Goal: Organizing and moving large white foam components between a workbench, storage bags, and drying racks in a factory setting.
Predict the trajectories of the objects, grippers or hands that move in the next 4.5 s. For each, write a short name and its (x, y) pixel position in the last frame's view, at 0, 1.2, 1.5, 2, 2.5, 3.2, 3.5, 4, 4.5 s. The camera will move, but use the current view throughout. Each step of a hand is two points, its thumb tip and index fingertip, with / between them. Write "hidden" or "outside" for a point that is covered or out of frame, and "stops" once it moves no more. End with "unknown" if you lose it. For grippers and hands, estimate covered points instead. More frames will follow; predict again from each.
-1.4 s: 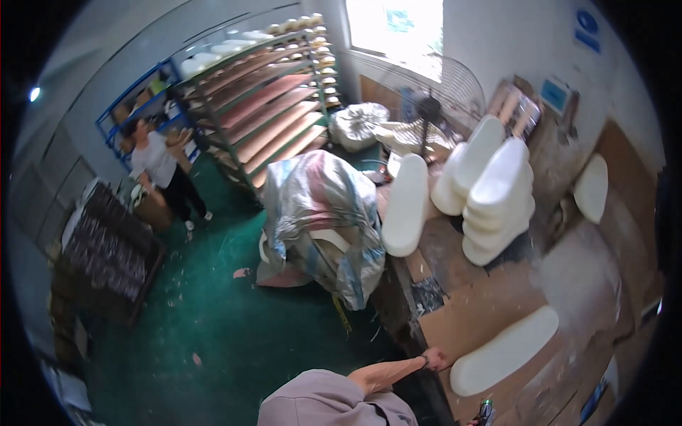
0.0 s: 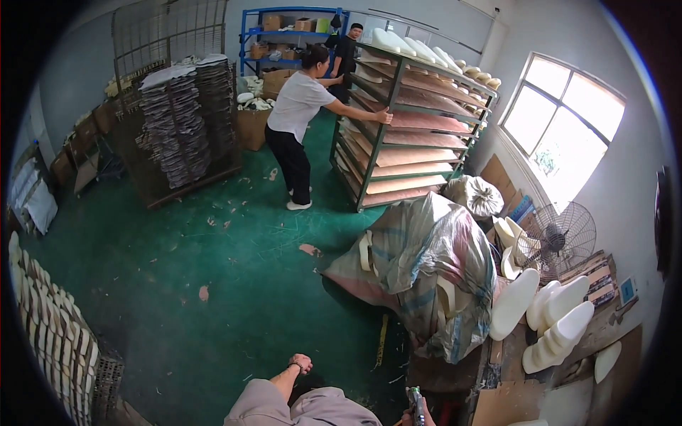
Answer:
metal spray gun: (416, 406) outside outside (512, 412) (509, 402) outside outside outside outside
left hand: (310, 359)/(312, 361) (350, 379)/(353, 378) (383, 391)/(382, 385) (400, 381)/(401, 383) (409, 367)/(407, 367) (411, 392)/(404, 394) (397, 406)/(391, 405) (465, 420)/(459, 422) outside
right hand: (408, 416)/(418, 401) outside/(476, 425) outside (511, 414)/(514, 407) (505, 405)/(515, 396) outside outside outside outside

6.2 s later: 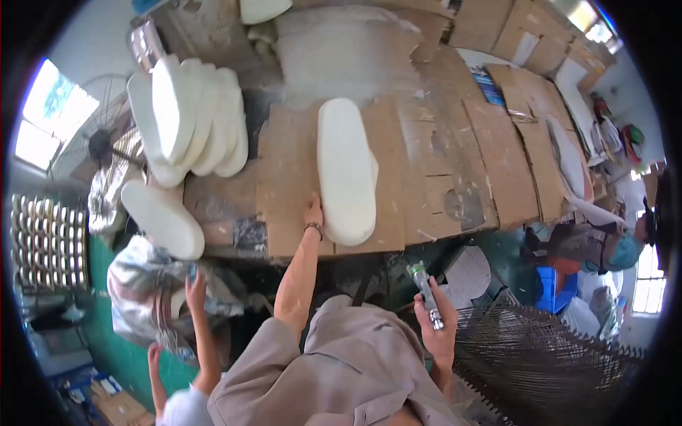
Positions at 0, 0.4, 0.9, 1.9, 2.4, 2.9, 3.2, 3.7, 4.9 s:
metal spray gun: (426, 295) (421, 299) (405, 297) (428, 323) (412, 297) (368, 279) (378, 282) (401, 307) (421, 293)
left hand: (304, 199)/(307, 203) (310, 248)/(311, 251) (313, 257)/(308, 250) (319, 278)/(315, 272) (270, 235)/(257, 233) (157, 244)/(154, 235) (293, 233)/(294, 232) (303, 220)/(309, 220) (317, 235)/(314, 226)
right hand: (408, 309)/(419, 283) (405, 314)/(413, 287) (404, 316)/(414, 282) (425, 333)/(433, 307) (405, 308)/(408, 280) (368, 295)/(366, 261) (374, 297)/(381, 262) (397, 322)/(410, 288) (414, 303)/(425, 274)

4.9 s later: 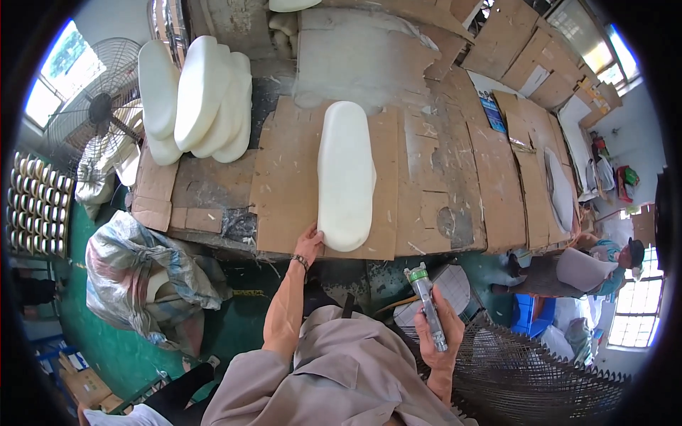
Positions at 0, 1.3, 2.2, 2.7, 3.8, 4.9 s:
metal spray gun: (427, 306) (453, 356) (459, 362) (455, 322) (405, 290) (369, 245)
large white foam slipper: (346, 175) (346, 175) (346, 175) (346, 175) (304, 156) (256, 98)
left hand: (321, 231)/(319, 221) (308, 254)/(309, 249) (313, 236)/(310, 230) (313, 232)/(318, 230) (259, 226)/(282, 202) (228, 181)/(250, 156)
right hand: (419, 314)/(435, 287) (429, 362)/(441, 338) (439, 364)/(450, 343) (439, 331)/(456, 306) (406, 303)/(414, 277) (385, 270)/(390, 243)

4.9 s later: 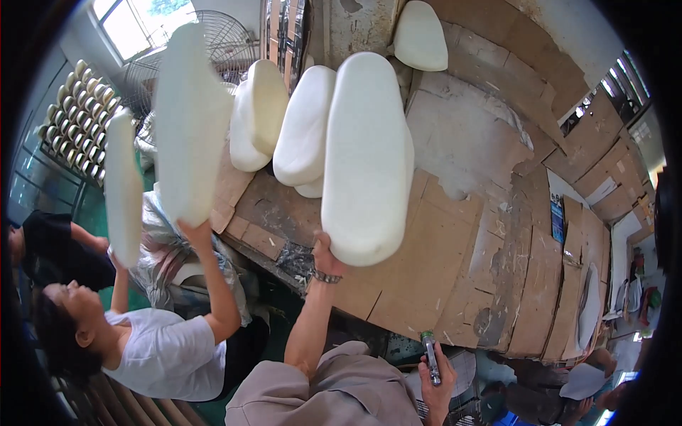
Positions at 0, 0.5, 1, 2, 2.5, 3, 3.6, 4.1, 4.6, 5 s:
metal spray gun: (430, 357) (423, 338) (464, 273) (441, 266) stops
large white foam slipper: (368, 158) (288, 111) (297, 118) stops
large white foam slipper: hidden hidden hidden hidden (169, 265) (169, 265) (173, 277) (180, 316) (235, 286) (312, 283)
large white foam slipper: hidden hidden hidden hidden (177, 246) (177, 246) (172, 251) (226, 266) (286, 336) (345, 329)
large striped woven sack: (186, 266) (186, 266) (186, 266) (186, 266) (143, 253) (175, 252) stops
left hand: (314, 231)/(341, 211) (243, 145)/(258, 145) (280, 262)/(291, 267) (208, 290)/(208, 289) (143, 253)/(144, 252) (187, 261)/(186, 265) (190, 269)/(188, 280) (189, 346)/(193, 336) (217, 342)/(217, 312) (293, 316)/(300, 281)
right hand: (424, 364)/(437, 343) (417, 346)/(429, 323) (454, 279)/(472, 264) (310, 297)/(308, 286) (186, 229)/(185, 220) (176, 233)/(172, 213) (161, 241)/(174, 237) (251, 252)/(256, 240) (374, 287)/(343, 268) (428, 292)/(395, 267)

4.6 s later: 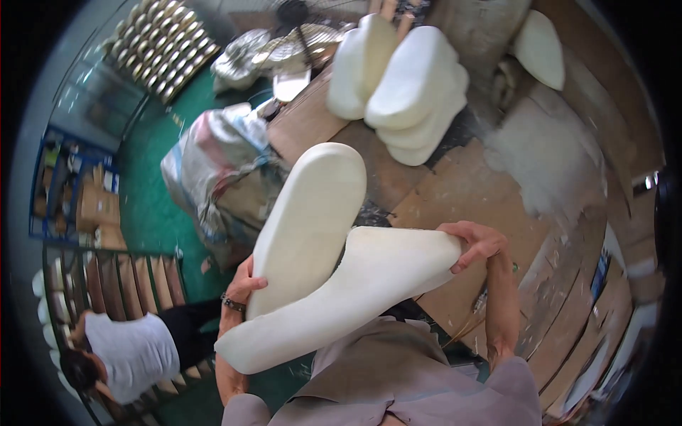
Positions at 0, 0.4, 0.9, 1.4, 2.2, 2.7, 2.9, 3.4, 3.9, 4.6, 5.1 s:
large white foam slipper: (308, 229) (402, 248) (430, 269) (495, 184) hidden hidden hidden hidden hidden hidden hidden
large white foam slipper: (346, 295) (409, 303) (405, 310) (488, 231) (468, 223) (461, 225) (453, 217) (470, 233) (474, 232) (480, 225) (480, 225)
left hand: (267, 283)/(273, 251) (369, 277)/(379, 242) (411, 283)/(416, 259) (440, 165)/(463, 183) (441, 248)/(433, 228) (435, 250)/(428, 232) (429, 257)/(424, 241) (436, 266)/(425, 249) (396, 239)/(387, 231) (255, 230)/(245, 252) (217, 250)/(218, 248)
right hand: (456, 271)/(431, 243) (500, 293)/(479, 257) (485, 324)/(490, 295) (478, 305)/(477, 290) (475, 284)/(470, 280) (465, 276)/(459, 280) (458, 278)/(452, 284) (481, 285)/(494, 277) (463, 256)/(472, 237) (305, 212)/(316, 190) (284, 172)/(283, 169)

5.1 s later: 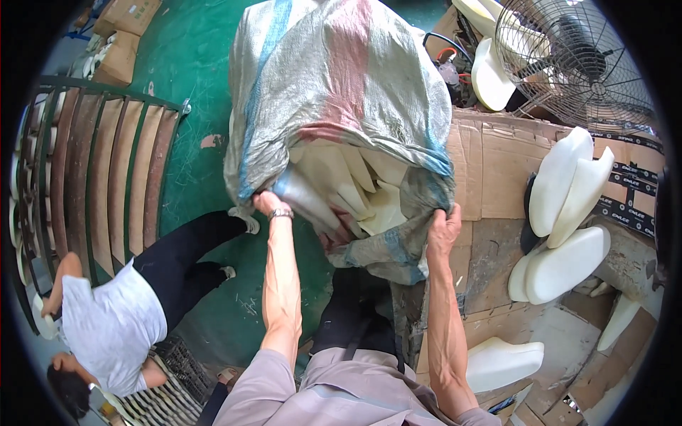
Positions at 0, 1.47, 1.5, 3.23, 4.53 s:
large striped woven sack: (341, 136) (322, 160) (324, 163) (371, 353) (350, 316)
left hand: (252, 188)/(252, 181) (226, 220)/(226, 218) (226, 222)/(227, 220) (302, 348)/(316, 321) (424, 283)/(450, 274)
right hand: (433, 207)/(433, 199) (397, 242)/(394, 229) (392, 245)/(389, 230) (449, 381)/(478, 374) (398, 397)/(420, 379)

